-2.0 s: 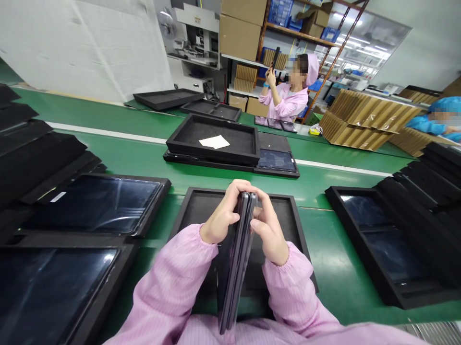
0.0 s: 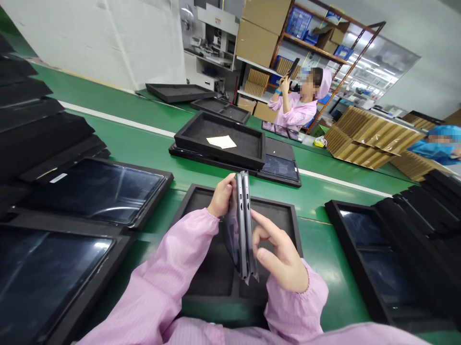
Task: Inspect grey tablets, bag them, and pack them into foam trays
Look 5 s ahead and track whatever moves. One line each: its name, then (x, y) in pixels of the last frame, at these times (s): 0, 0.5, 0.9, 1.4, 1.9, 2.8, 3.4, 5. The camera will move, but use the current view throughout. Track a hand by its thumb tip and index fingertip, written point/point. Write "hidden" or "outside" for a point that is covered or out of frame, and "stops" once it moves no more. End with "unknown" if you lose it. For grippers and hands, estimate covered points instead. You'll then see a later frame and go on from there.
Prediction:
grey tablet: (238, 226) (238, 229) (243, 228) (242, 224) (250, 232) (249, 241) (249, 240) (249, 261)
grey tablet: (249, 226) (248, 229) (252, 228) (252, 224) (260, 232) (258, 242) (258, 240) (259, 262)
left hand: (229, 183)/(240, 186) (228, 187)/(245, 181) (232, 188)/(247, 180) (232, 186)/(245, 183) (237, 194)/(254, 180) (236, 198)/(256, 185) (238, 196)/(257, 184) (234, 203)/(251, 190)
right hand: (254, 254)/(245, 208) (255, 246)/(243, 215) (250, 266)/(248, 208) (255, 264)/(248, 204) (255, 254)/(256, 219) (263, 244)/(259, 230) (264, 239)/(260, 226) (246, 275)/(255, 225)

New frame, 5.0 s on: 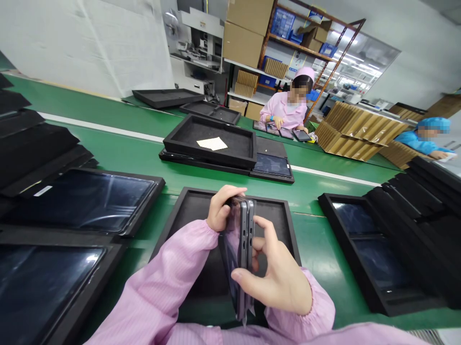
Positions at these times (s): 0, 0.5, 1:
grey tablet: (240, 257) (236, 233) (213, 224)
grey tablet: (250, 257) (250, 232) (220, 222)
right hand: (236, 270)/(244, 222) (236, 272)/(239, 228) (222, 299)/(212, 245)

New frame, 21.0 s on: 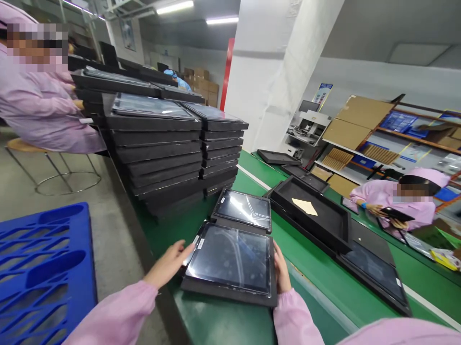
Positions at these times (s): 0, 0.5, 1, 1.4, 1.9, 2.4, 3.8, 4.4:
black foam tray loaded with tablets: (236, 240) (266, 277) (288, 312) outside (350, 330) (316, 339) (311, 340) (311, 340)
clear plastic film with label: (232, 258) (250, 234) (263, 261) (276, 290) (298, 261) (275, 286) (280, 296) (277, 300)
left hand: (188, 244)/(184, 247) outside/(246, 339) outside (259, 283)/(253, 275) (284, 263)/(275, 257) (258, 281)/(251, 264) (251, 302)/(243, 308) (225, 305)/(231, 298)
right hand: (274, 252)/(269, 240) (326, 293)/(319, 284) unknown

